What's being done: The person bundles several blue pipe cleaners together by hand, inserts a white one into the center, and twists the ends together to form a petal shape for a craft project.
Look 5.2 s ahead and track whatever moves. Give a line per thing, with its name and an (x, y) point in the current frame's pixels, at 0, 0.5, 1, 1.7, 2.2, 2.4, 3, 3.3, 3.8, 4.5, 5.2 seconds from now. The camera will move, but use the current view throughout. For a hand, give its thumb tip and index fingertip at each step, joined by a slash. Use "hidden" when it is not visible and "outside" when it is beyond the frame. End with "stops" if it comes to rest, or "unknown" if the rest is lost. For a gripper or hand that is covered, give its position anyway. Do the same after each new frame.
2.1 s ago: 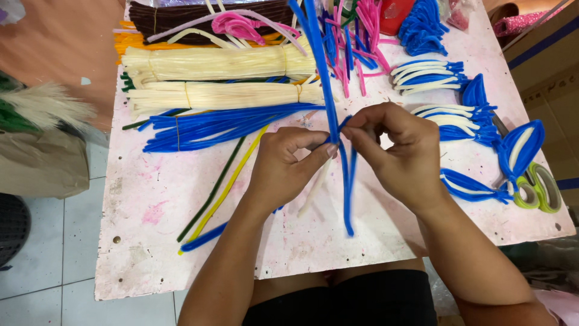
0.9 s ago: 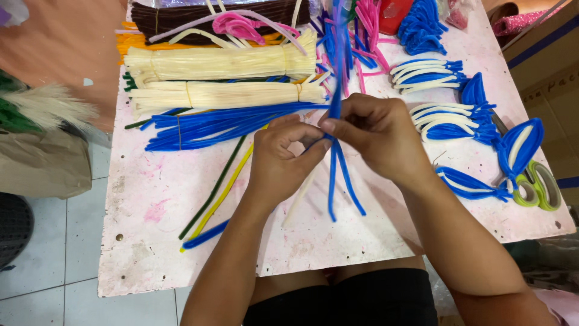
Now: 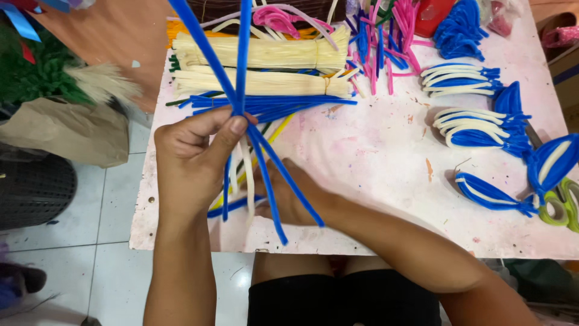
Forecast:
bunch of blue and white pipe cleaners: (242, 118) (343, 83) (354, 104) (364, 111) (361, 113) (366, 118) (365, 119) (367, 122) (365, 120) (367, 122) (379, 119)
single blue pipe cleaner: (241, 203) (324, 132) (337, 137) (461, 62) (435, 62) (425, 64) (462, 56) (431, 79) (371, 112) hidden hidden
left hand: (242, 118)/(248, 115) (342, 84)/(347, 87) (356, 108)/(356, 108) (365, 110)/(370, 112) (357, 116)/(364, 119) (364, 124)/(367, 127) (366, 124)/(366, 121) (368, 125)/(367, 128) (362, 125)/(366, 124) (360, 130)/(363, 136) (372, 125)/(375, 112)
right hand: (265, 172)/(262, 177) (344, 120)/(339, 112) (358, 96)/(353, 97) (460, 68)/(456, 66) (432, 71)/(429, 69) (423, 70)/(416, 71) (458, 58)/(454, 66) (428, 84)/(428, 84) (369, 112)/(364, 108) (360, 124)/(365, 121) (379, 106)/(382, 114)

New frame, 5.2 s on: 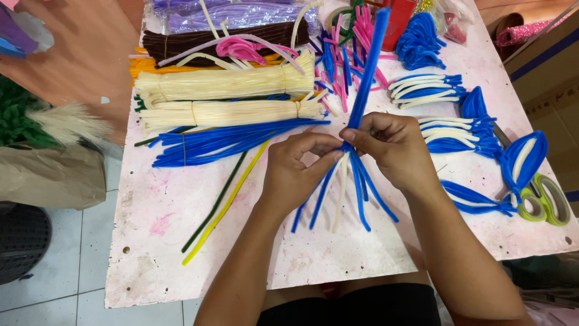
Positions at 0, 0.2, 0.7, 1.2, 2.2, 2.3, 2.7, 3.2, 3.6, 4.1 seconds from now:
bunch of blue and white pipe cleaners: (348, 147) (345, 148) (342, 148) (336, 151) (331, 144) (334, 145) (340, 143) stops
left hand: (341, 155)/(343, 143) (335, 150)/(340, 145) (340, 156)/(338, 148) (333, 149)/(319, 137) (329, 140)/(301, 138) (332, 142)/(308, 140) (334, 147)/(312, 134) (335, 153)/(347, 142) (334, 143)/(346, 159) (335, 142)/(346, 156)
right hand: (347, 133)/(351, 140) (344, 137)/(347, 143) (339, 134)/(343, 143) (344, 159)/(337, 159) (339, 162)/(336, 161) (338, 163)/(337, 160) (339, 139)/(339, 138) (342, 136)/(345, 140) (347, 135)/(351, 140) (351, 139)/(348, 137)

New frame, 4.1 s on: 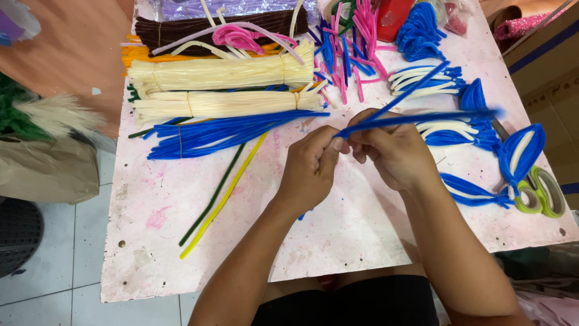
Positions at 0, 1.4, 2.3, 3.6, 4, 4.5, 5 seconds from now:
bunch of blue and white pipe cleaners: (343, 135) (354, 144) (355, 146) (354, 174) (360, 170) (347, 165) (347, 157)
left hand: (336, 133)/(347, 149) (349, 139)/(349, 146) (343, 139)/(345, 149) (320, 123)/(325, 140) (353, 152)/(353, 142) (332, 132)/(335, 128) (320, 123)/(332, 125)
right hand: (352, 131)/(349, 129) (356, 147)/(352, 142) (363, 145)/(365, 145) (370, 133)/(367, 137) (362, 134)/(358, 133) (351, 134)/(343, 132) (355, 128)/(351, 126)

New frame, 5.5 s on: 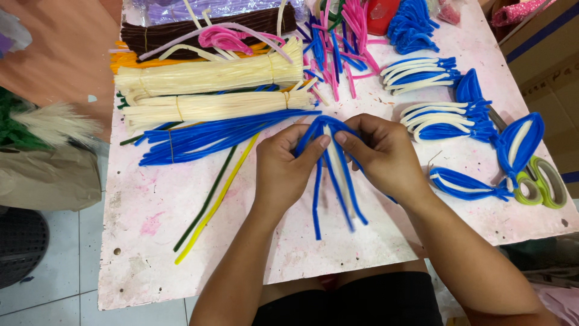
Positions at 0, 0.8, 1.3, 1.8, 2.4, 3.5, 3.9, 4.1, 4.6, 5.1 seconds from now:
bunch of blue and white pipe cleaners: (333, 161) (321, 171) (317, 170) (315, 169) (309, 163) (300, 160) (301, 162) (322, 139) (334, 135) (317, 139)
left hand: (326, 137)/(326, 138) (323, 136)/(321, 143) (319, 125)/(320, 130) (314, 123)/(317, 122) (313, 122)/(317, 120) (290, 115)/(297, 113) (286, 114)/(298, 108) (312, 132)/(325, 145) (331, 144)/(338, 174) (354, 169)/(373, 164)
right hand: (338, 134)/(336, 138) (348, 152)/(344, 165) (330, 173)/(339, 178) (333, 170)/(329, 191) (321, 173)/(315, 188) (305, 190)/(302, 203) (297, 194)/(293, 210) (317, 171)/(308, 187) (326, 176)/(318, 192) (324, 188)/(321, 202)

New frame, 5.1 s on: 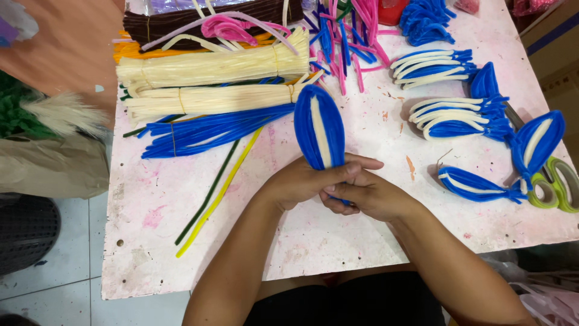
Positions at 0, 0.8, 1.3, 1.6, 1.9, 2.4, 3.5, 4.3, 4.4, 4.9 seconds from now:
bunch of blue and white pipe cleaners: (320, 136) (309, 128) (303, 122) (305, 123) (322, 117) (307, 130) stops
left hand: (358, 169)/(378, 164) (344, 139)/(360, 130) (351, 142)/(366, 145) (351, 141)/(371, 150) (294, 106)/(302, 95) (291, 116)/(291, 102) (294, 113)/(293, 113) (281, 105)/(285, 120) (278, 105)/(283, 119) (291, 113)/(290, 110)
right hand: (326, 186)/(323, 200) (335, 162)/(322, 161) (325, 173)/(321, 173) (325, 172)/(320, 168) (339, 160)/(331, 169) (330, 166)/(326, 176) stops

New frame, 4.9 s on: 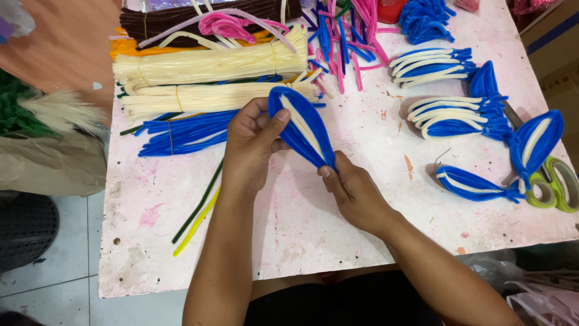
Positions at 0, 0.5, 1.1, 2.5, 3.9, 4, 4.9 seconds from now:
bunch of blue and white pipe cleaners: (302, 129) (295, 137) (303, 129) (282, 172) (273, 207) (273, 206) (284, 202)
left hand: (287, 111)/(286, 108) (316, 123)/(313, 116) (343, 152)/(329, 161) (322, 156)/(314, 155) (304, 187)/(305, 189) (303, 181)/(305, 183) (312, 170)/(312, 180)
right hand: (326, 165)/(320, 175) (320, 171)/(318, 183) (340, 165)/(335, 176) (329, 160)/(325, 157) (335, 189)/(333, 189) (334, 184)/(334, 183) (325, 183)/(325, 186)

